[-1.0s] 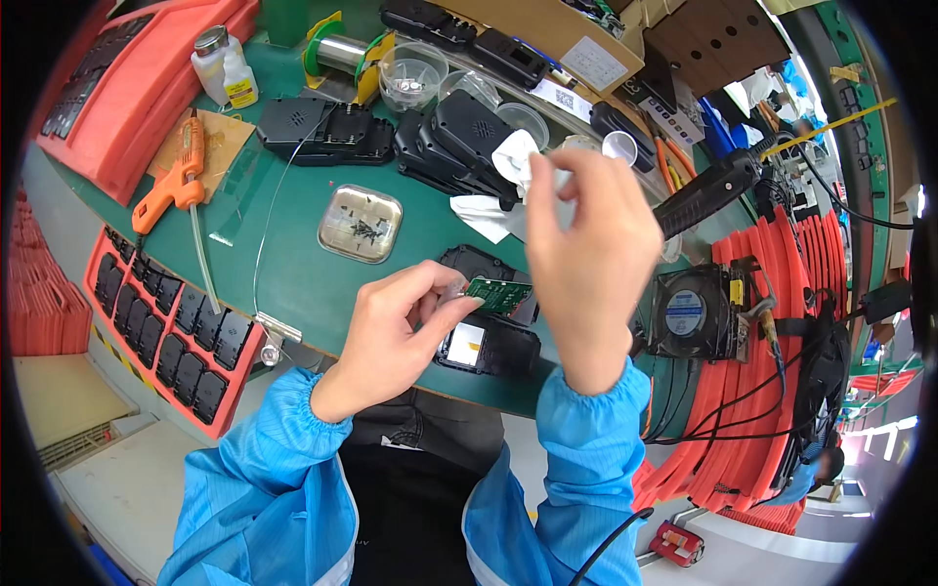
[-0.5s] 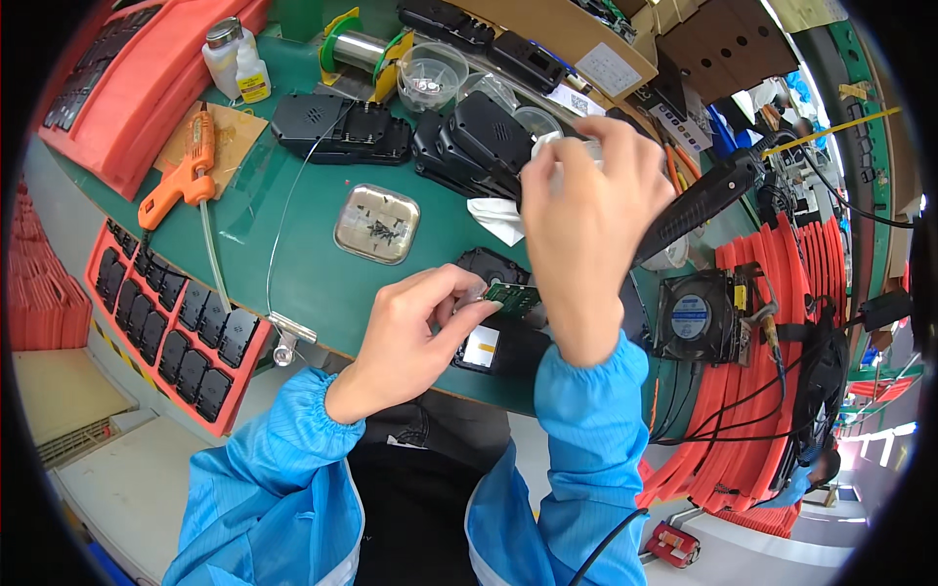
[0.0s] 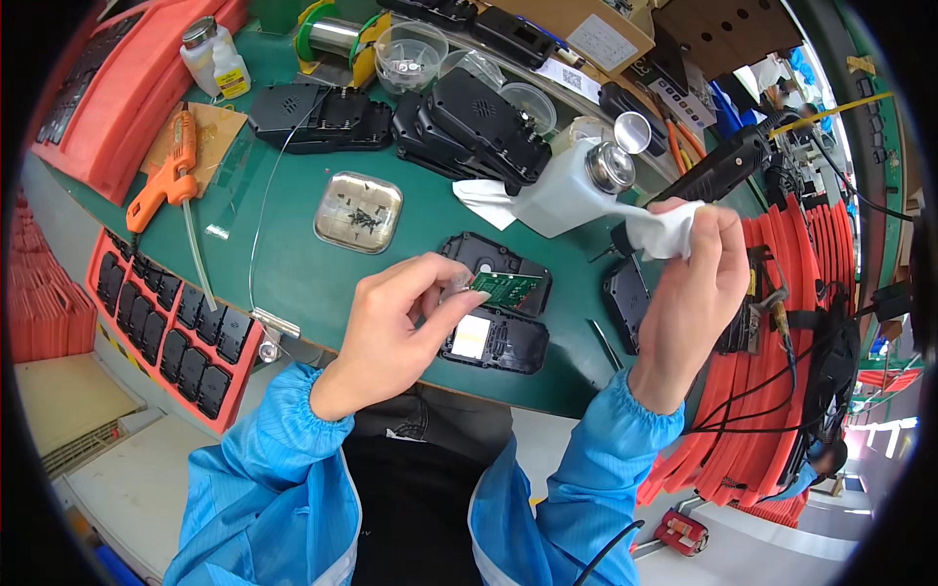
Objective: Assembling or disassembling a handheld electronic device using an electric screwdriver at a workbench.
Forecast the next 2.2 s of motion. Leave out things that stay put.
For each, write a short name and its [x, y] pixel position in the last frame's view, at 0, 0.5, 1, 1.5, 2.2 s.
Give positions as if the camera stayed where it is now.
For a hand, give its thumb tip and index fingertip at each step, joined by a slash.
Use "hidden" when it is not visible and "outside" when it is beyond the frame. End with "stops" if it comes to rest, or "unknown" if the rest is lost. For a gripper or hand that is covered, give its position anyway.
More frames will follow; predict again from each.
green circuit board: [504, 289] [490, 275] [476, 262] stops
white cleaning cloth: [660, 230] [624, 218] [490, 283] stops
left hand: [472, 299]/[464, 284] [462, 288]/[454, 270] [449, 275]/[445, 254] stops
right hand: [704, 209]/[677, 217] [639, 200]/[642, 186] [493, 314]/[486, 285] [496, 307]/[486, 270] [501, 305]/[491, 266]

